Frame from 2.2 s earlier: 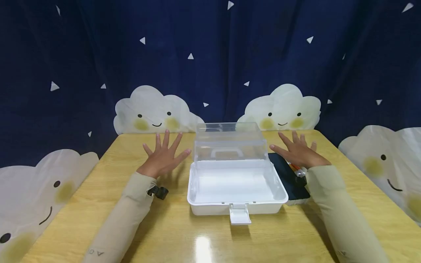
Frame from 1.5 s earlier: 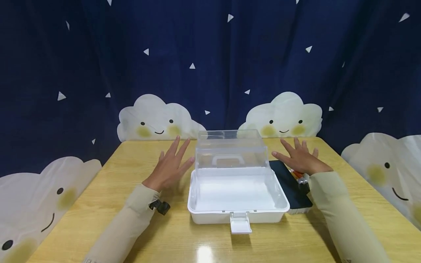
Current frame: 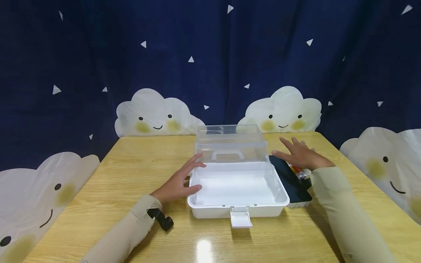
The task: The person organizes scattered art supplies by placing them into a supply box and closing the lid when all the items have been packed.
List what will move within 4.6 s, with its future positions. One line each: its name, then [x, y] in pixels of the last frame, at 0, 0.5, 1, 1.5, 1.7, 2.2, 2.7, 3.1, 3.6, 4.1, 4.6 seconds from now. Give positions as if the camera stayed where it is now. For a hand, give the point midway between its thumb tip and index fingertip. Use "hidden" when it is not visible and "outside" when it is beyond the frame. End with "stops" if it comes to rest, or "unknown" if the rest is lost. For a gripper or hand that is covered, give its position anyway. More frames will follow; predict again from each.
paint palette box with dark teal lid: [291, 181] [291, 181] [291, 181] [290, 182] [290, 182] [290, 182] [291, 182] [290, 178] [289, 167] [286, 156] [285, 142]
right hand: [279, 146] [279, 155] [277, 167] [275, 169] [275, 169] [275, 170] [275, 170] [276, 166] [278, 159] [284, 149] [290, 141]

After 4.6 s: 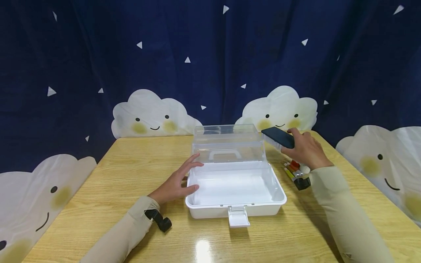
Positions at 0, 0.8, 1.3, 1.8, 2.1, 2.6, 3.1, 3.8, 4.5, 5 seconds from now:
paint palette box with dark teal lid: [282, 141] [275, 131] [262, 137] [255, 144] [249, 149] [244, 160] [239, 172] [237, 181] [237, 189] [237, 191]
right hand: [287, 141] [282, 135] [269, 142] [263, 149] [259, 155] [253, 166] [248, 175] [246, 182] [244, 189] [244, 191]

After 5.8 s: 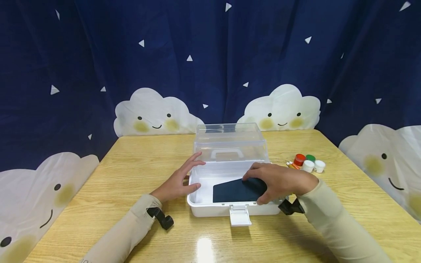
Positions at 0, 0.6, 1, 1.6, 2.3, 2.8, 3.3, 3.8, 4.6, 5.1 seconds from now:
right hand: [251, 191] [254, 187] [250, 188] [250, 187] [249, 187] [250, 185] [254, 178] [262, 165] [275, 156] [282, 156]

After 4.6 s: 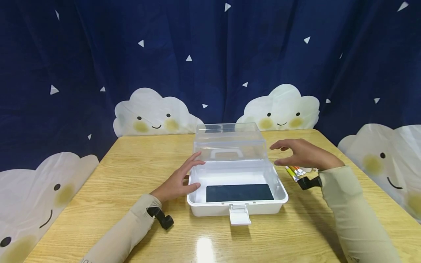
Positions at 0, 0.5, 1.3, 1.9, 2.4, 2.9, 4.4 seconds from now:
right hand: [274, 156] [281, 156] [288, 163] [290, 166] [291, 168] [291, 169] [292, 174]

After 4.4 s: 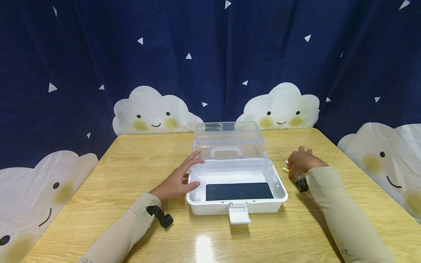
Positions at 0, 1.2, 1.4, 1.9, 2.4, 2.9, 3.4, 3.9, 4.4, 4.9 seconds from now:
yellow paintbrush: [289, 172] [289, 171] [289, 170] [289, 168] [289, 166] [288, 162] [284, 157] [279, 152] [275, 150] [270, 150]
right hand: [292, 173] [294, 172] [294, 171] [294, 169] [293, 167] [292, 163] [286, 159] [282, 155] [278, 152] [272, 152]

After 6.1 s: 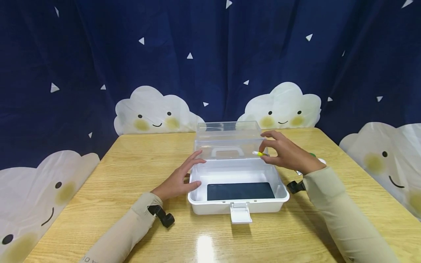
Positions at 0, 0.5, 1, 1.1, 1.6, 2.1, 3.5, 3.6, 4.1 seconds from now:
yellow paintbrush: [261, 154] [258, 158] [257, 159] [257, 159] [257, 159] [257, 162] [258, 167] stops
right hand: [264, 156] [261, 160] [261, 162] [261, 162] [261, 162] [261, 162] [265, 155] [267, 155] [273, 151]

